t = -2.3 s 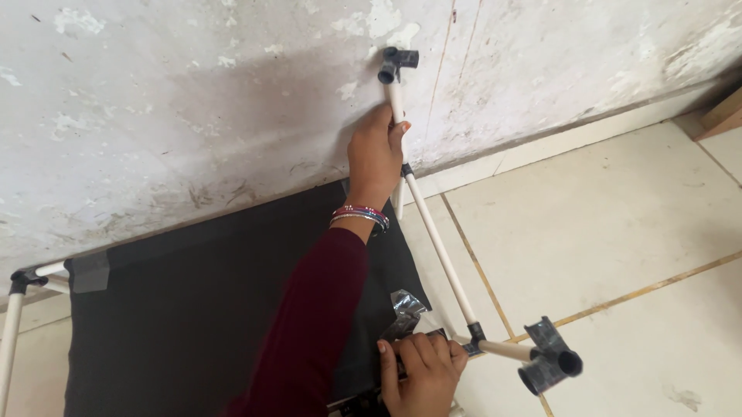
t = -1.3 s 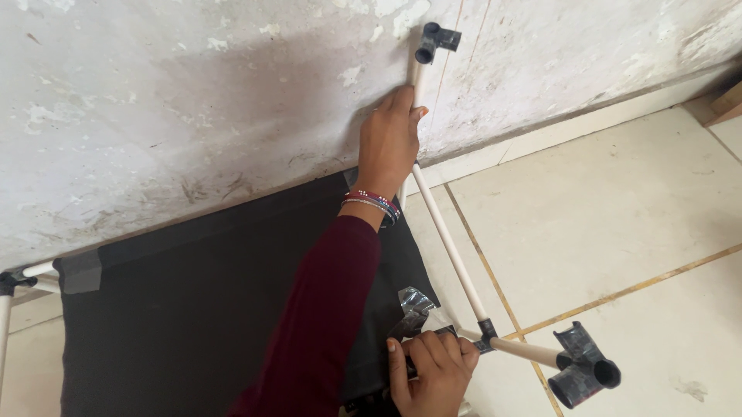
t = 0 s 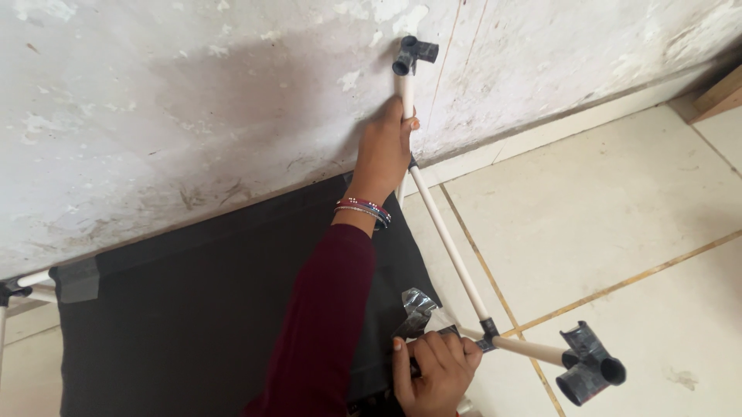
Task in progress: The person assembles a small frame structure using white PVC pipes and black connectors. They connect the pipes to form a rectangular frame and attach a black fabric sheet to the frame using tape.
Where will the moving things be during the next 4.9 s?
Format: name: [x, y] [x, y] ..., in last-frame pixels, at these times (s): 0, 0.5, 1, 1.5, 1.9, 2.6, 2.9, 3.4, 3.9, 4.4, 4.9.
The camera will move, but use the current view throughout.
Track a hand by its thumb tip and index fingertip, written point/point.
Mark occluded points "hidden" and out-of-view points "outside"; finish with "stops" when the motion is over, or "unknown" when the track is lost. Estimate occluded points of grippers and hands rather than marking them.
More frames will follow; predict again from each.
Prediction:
pipe rack with black fabric shelf: [226, 310] [234, 290] [238, 286] [239, 282] [236, 282] [235, 284] [242, 287] [241, 290] [237, 331] [240, 328] [235, 318]
white pipe with black corner connector: [408, 102] [429, 92] [430, 104] [426, 98] [422, 95] [421, 88] [419, 92] [417, 96] [414, 104] [406, 103] [410, 94]
left hand: [414, 121]/[405, 108] [470, 93]/[438, 58] [453, 65]/[451, 87] [460, 73]/[438, 94] [460, 74]/[436, 93] [448, 73]/[436, 99] [440, 74]/[429, 102] [435, 92]/[428, 118] [404, 171]/[401, 139] [392, 182]/[392, 142] [390, 182]/[392, 138]

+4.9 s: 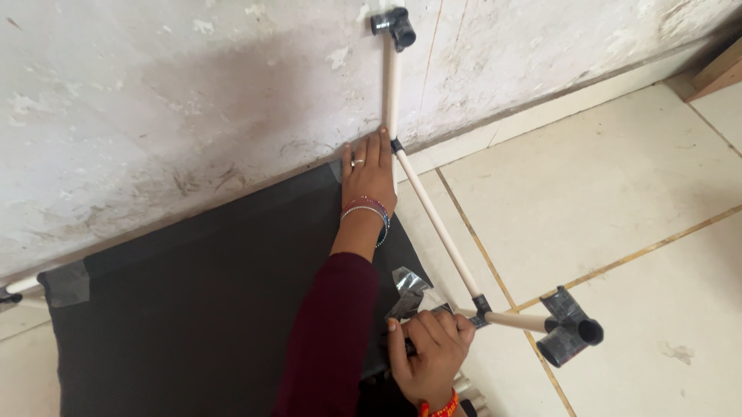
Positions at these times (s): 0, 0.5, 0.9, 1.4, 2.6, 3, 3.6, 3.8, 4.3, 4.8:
pipe rack with black fabric shelf: [230, 307] [232, 297] [238, 275] [228, 294] [217, 340] [207, 338] stops
white pipe with black corner connector: [394, 83] [402, 84] [393, 79] [394, 88] [379, 115] stops
left hand: [381, 173]/[381, 129] [404, 138]/[386, 136] [403, 121]/[388, 129] [404, 125]/[387, 125] [362, 380]/[374, 333] [360, 359]/[369, 333] [367, 359]/[370, 348] [367, 361]/[372, 352] [357, 368]/[364, 353] [321, 377]/[314, 376]
right hand: [393, 319]/[403, 338] [396, 318]/[405, 336] [394, 319]/[405, 332] [394, 317]/[402, 334] [388, 309]/[396, 316] [385, 313]/[394, 302] [388, 312]/[392, 302] [388, 312]/[392, 303] stops

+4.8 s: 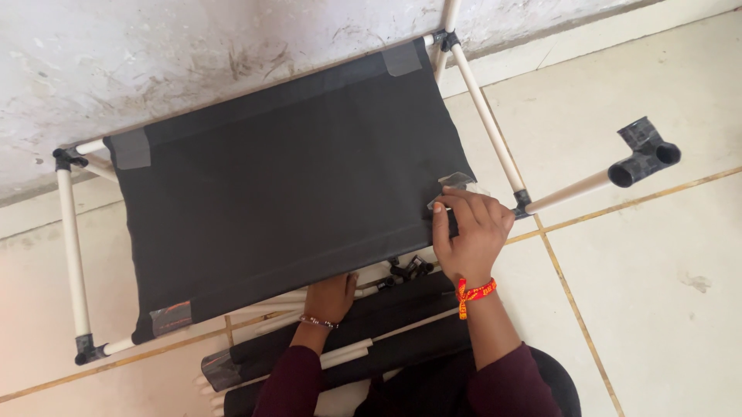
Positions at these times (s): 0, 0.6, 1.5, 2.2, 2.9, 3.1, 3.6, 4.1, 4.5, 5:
white PVC pipe: hidden hidden [366, 285] [382, 325] [345, 307] [346, 297] [346, 297] [346, 297] [346, 297] [374, 306]
left hand: [355, 275]/[348, 275] [345, 279]/[338, 275] [357, 282]/[370, 265] [379, 338]/[391, 326] [331, 317]/[346, 307] [319, 297]/[330, 286] [318, 263]/[319, 257] [328, 288]/[337, 273] [355, 274]/[350, 269] [373, 305]/[362, 312]
right hand: [438, 203]/[439, 200] [437, 202]/[438, 200] [437, 204]/[438, 203] [437, 202]/[438, 201] [438, 203]/[438, 203] [437, 202]/[437, 202] [438, 200]/[438, 199] [438, 203]/[436, 203] [439, 205]/[439, 204] [462, 206]/[461, 201]

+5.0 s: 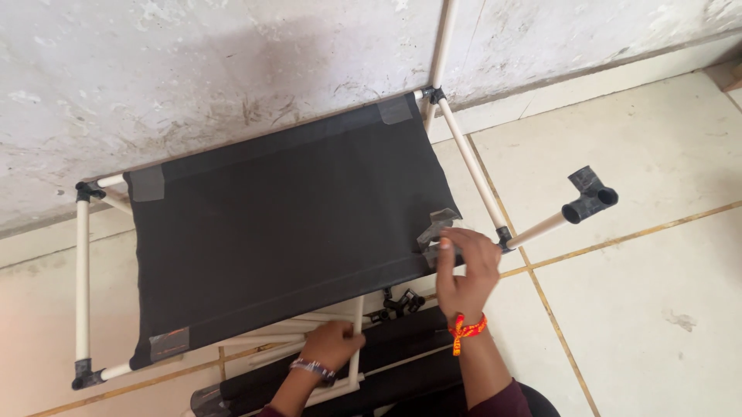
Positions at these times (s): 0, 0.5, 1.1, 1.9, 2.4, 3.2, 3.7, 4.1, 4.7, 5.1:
white pipe with black corner connector: [444, 37] [444, 37] [444, 37] [444, 37] [444, 37] [444, 37] [444, 37] [439, 44] [435, 47] [438, 57]
white PVC pipe: [357, 324] outside [408, 137] [552, 66] [556, 72] [562, 60] [543, 72] [533, 67] [520, 74] [514, 79]
black plastic connector: hidden hidden [442, 228] [545, 176] [556, 195] hidden hidden hidden hidden hidden
left hand: [363, 338]/[353, 345] outside [435, 176]/[453, 174] [543, 117]/[565, 124] [553, 132]/[570, 142] [567, 140]/[582, 153] [563, 144]/[567, 157] outside [450, 27]/outside outside
right hand: [446, 239]/[444, 235] [536, 257]/[566, 245] [595, 231]/[610, 182] [597, 249]/[590, 210] [599, 267]/[588, 235] [610, 251]/[596, 228] [606, 239]/[592, 219] [582, 238]/[572, 203] [582, 231]/[565, 199] [580, 226]/[558, 198]

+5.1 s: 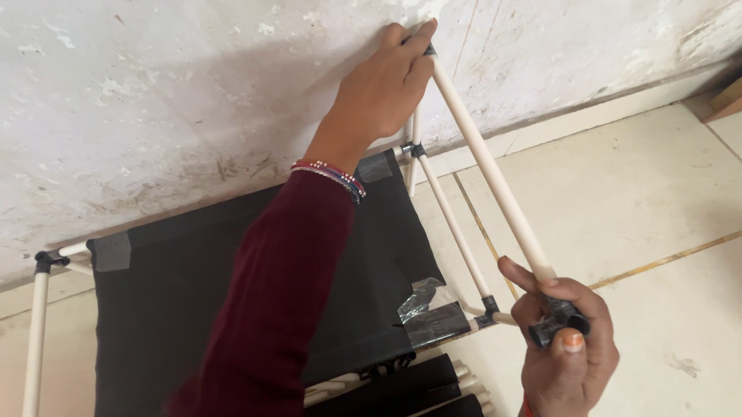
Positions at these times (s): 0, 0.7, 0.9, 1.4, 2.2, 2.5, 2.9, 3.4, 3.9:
white pipe with black corner connector: [416, 104] [422, 97] [426, 91] [431, 97] [434, 98] [437, 93] [419, 103] stops
white PVC pipe: [489, 171] [499, 171] [503, 176] [502, 176] [503, 174] [511, 177] [503, 156] stops
black plastic connector: hidden hidden hidden [440, 109] [459, 118] [458, 130] hidden hidden hidden
left hand: [422, 62]/[428, 23] [438, 53]/[443, 28] [436, 47]/[434, 19] [431, 54]/[431, 33] [465, 69]/[442, 56] [468, 63]/[441, 54] [446, 294]/[436, 264] [434, 290]/[429, 278] [425, 288]/[417, 280]
right hand: [573, 324]/[546, 280] [584, 327]/[560, 290] [579, 332]/[562, 298] [582, 334]/[566, 302] [581, 341]/[565, 291] [592, 337]/[575, 265] [524, 282]/[513, 247] [515, 270]/[501, 268] [509, 268]/[498, 270]

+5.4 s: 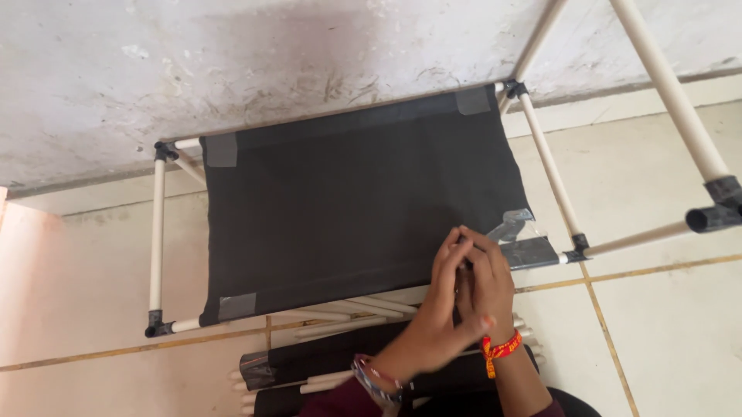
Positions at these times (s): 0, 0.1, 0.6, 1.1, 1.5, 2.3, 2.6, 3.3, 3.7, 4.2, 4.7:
black plastic connector: [465, 261] [461, 249] [458, 259] [460, 265] [460, 266] [476, 266] [498, 267] [498, 274] [502, 272] [496, 272] [483, 281]
white PVC pipe: hidden hidden hidden hidden hidden hidden hidden hidden [404, 325] [281, 376] [237, 295]
black plastic connector: hidden hidden hidden hidden hidden hidden hidden hidden hidden [303, 350] [264, 254]
left hand: [490, 322]/[464, 243] [479, 339]/[456, 273] [361, 320]/[375, 299] [371, 310]/[373, 302] [389, 318]/[385, 300] [373, 274]/[374, 277] [394, 274]/[397, 277] [440, 263]/[438, 262] [400, 334]/[396, 315] [299, 379]/[301, 340] [250, 257]/[260, 252]
right hand: [467, 265]/[461, 244] [464, 265]/[454, 248] [460, 262]/[447, 248] [458, 259]/[449, 243] [457, 258]/[449, 243] [468, 261]/[465, 248] [490, 256]/[492, 235] [485, 261]/[482, 246] [486, 258]/[482, 246] [481, 256]/[479, 248] [465, 265]/[467, 255]

